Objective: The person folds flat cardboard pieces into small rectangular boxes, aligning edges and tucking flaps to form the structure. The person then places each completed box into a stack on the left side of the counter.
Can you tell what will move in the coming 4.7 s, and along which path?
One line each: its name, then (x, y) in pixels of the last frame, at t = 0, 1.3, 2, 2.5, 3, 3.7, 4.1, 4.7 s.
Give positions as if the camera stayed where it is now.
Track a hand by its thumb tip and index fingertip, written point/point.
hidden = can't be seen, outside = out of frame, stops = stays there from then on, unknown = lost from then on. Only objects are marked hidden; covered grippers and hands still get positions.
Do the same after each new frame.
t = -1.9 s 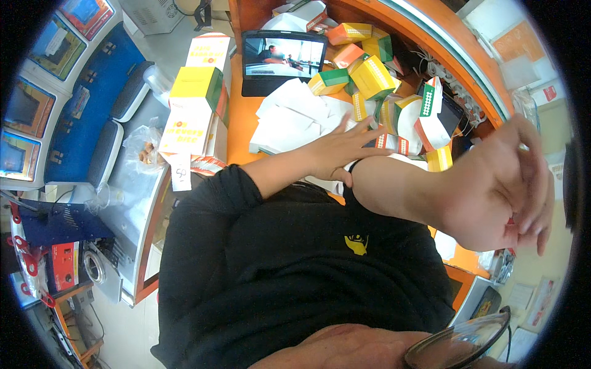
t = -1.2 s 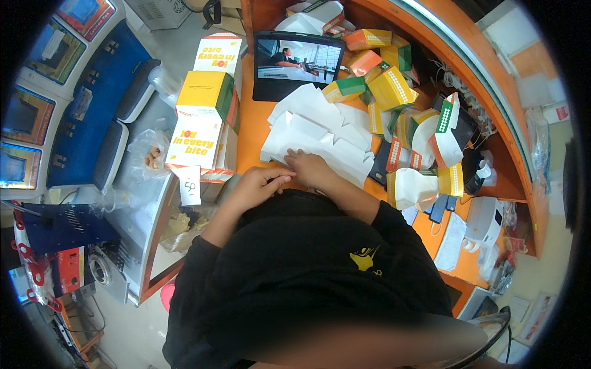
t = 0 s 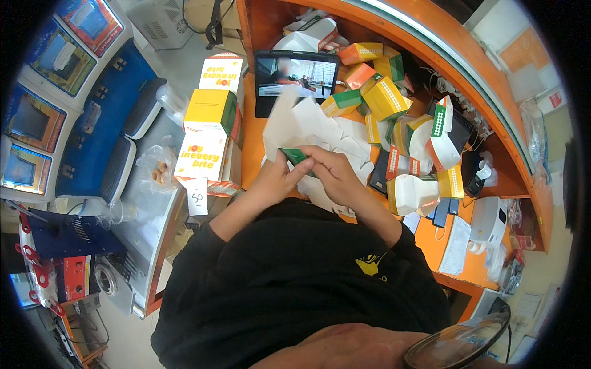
yellow, green and orange printed cardboard box: (297, 143) (340, 148) (314, 147) (307, 149) (302, 144) (360, 116) (374, 129) (366, 186)
left hand: (304, 164)/(290, 144) (325, 165)/(323, 139) (312, 159)/(304, 142) (317, 165)/(318, 164) (308, 163)/(316, 156) (301, 148)/(295, 131) (325, 178)/(311, 155) (314, 163)/(316, 159)
right hand: (307, 162)/(295, 150) (327, 172)/(326, 163) (331, 164)/(335, 158) (329, 162)/(332, 157) (318, 169)/(319, 160) (365, 158)/(363, 149) (344, 159)/(345, 151) (332, 194)/(335, 180)

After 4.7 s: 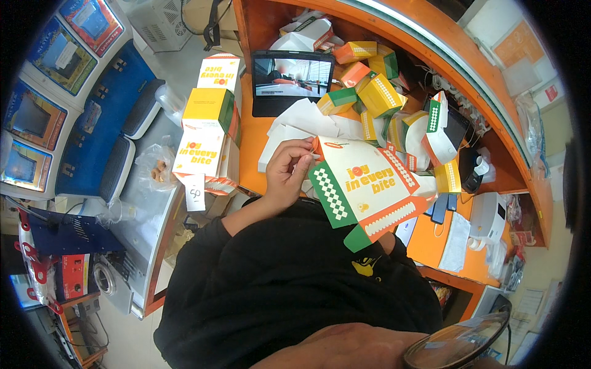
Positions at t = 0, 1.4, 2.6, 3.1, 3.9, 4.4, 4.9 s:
yellow, green and orange printed cardboard box: (362, 180) (333, 134) (296, 151) (291, 152) (316, 164) (306, 152) (303, 146)
left hand: (310, 158)/(312, 153) (291, 136)/(291, 136) (318, 159)/(316, 146) (320, 163)/(323, 152) (297, 148)/(307, 144) (316, 156)/(319, 153) (319, 164)/(318, 157)
right hand: (329, 189)/(332, 174) (359, 140)/(360, 140) (331, 159)/(336, 153) (329, 162)/(325, 158) (328, 156)/(327, 148) (326, 159)/(335, 159) (321, 165)/(331, 164)

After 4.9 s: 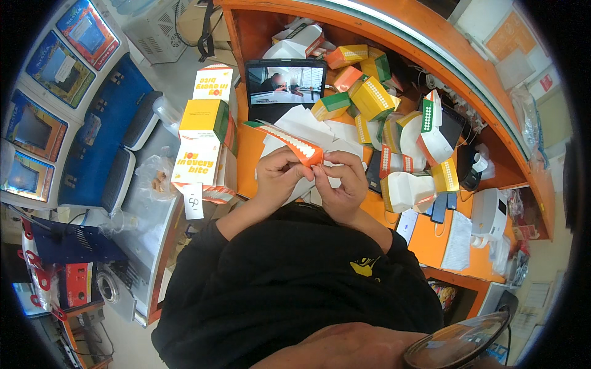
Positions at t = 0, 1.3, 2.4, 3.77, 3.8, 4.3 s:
yellow, green and orange printed cardboard box: (295, 152) (286, 161) (325, 159) (318, 180) (318, 180) (313, 201)
left hand: (312, 170)/(311, 163) (299, 169)/(304, 163) (320, 181)/(319, 172) (313, 173)/(309, 149) (311, 171)/(308, 150) (300, 164)/(298, 163)
right hand: (313, 170)/(323, 169) (305, 177)/(315, 158) (321, 163)/(326, 155) (322, 174)/(311, 176) (321, 174)/(310, 176) (317, 182)/(323, 176)

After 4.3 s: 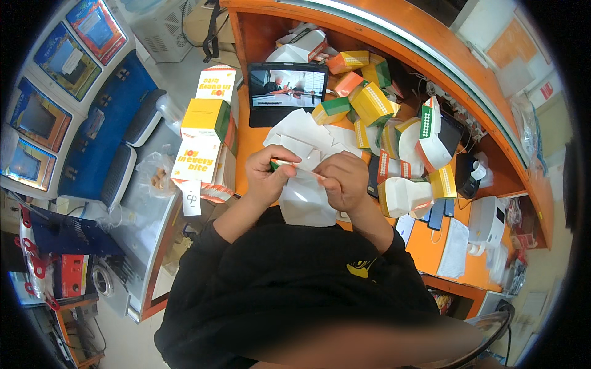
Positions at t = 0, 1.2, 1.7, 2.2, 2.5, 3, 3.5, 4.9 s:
yellow, green and orange printed cardboard box: (304, 189) (309, 153) (305, 185) (301, 178) (294, 161) (301, 93) (291, 47) (291, 47)
yellow, green and orange printed cardboard box: (297, 159) (297, 159) (297, 159) (297, 159) (297, 159) (297, 159) (310, 169) (298, 175)
left hand: (297, 164)/(296, 163) (299, 208)/(283, 132) (307, 180)/(309, 153) (292, 164)/(294, 164) (274, 153)/(277, 149) (267, 158)/(256, 138) (269, 160)/(265, 144) (299, 203)/(292, 196)
right hand: (313, 182)/(320, 177) (317, 150)/(337, 122) (310, 169)/(302, 159) (305, 169)/(311, 144) (312, 154)/(329, 127) (324, 121)/(319, 112) (278, 171)/(279, 157) (295, 165)/(292, 163)

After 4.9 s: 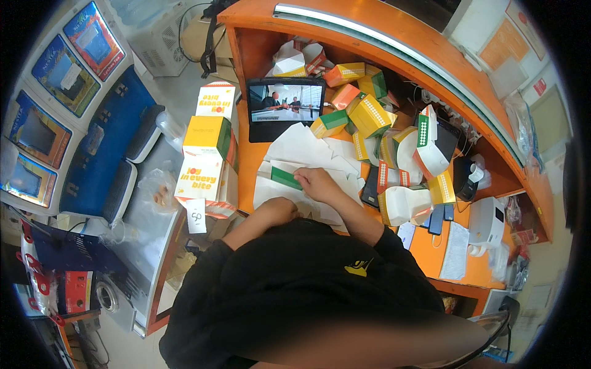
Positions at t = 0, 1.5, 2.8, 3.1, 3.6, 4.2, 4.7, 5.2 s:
yellow, green and orange printed cardboard box: (300, 189) (320, 167) (320, 162) (293, 169) (291, 183) (256, 179) (222, 157) (303, 177)
left hand: (301, 216)/(294, 209) (299, 177)/(296, 179) (285, 173)/(285, 157) (291, 173)/(287, 163) (301, 200)/(304, 195) (279, 203)/(285, 197) (245, 186)/(251, 173) (258, 190)/(246, 169)
right hand: (296, 179)/(293, 177) (311, 184)/(310, 175) (358, 159)/(364, 156) (304, 199)/(309, 192) (307, 200)/(315, 199) (285, 209)/(289, 205) (256, 229)/(254, 210) (317, 202)/(318, 188)

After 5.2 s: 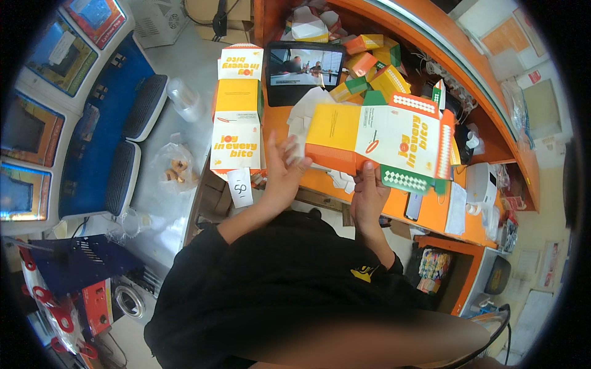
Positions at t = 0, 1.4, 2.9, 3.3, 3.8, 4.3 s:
yellow, green and orange printed cardboard box: (377, 141) (402, 164) (329, 128) (338, 139) (327, 144) (321, 150)
left hand: (306, 154)/(288, 133) (363, 171)/(369, 167) (350, 137)/(340, 127) (342, 139)/(342, 130) (347, 151)/(343, 136) (350, 147)/(345, 145)
right hand: (367, 163)/(364, 150) (366, 166)/(370, 154) (359, 156)/(362, 148) (359, 154)/(365, 150) (362, 148)/(364, 147) (364, 150)/(358, 143)

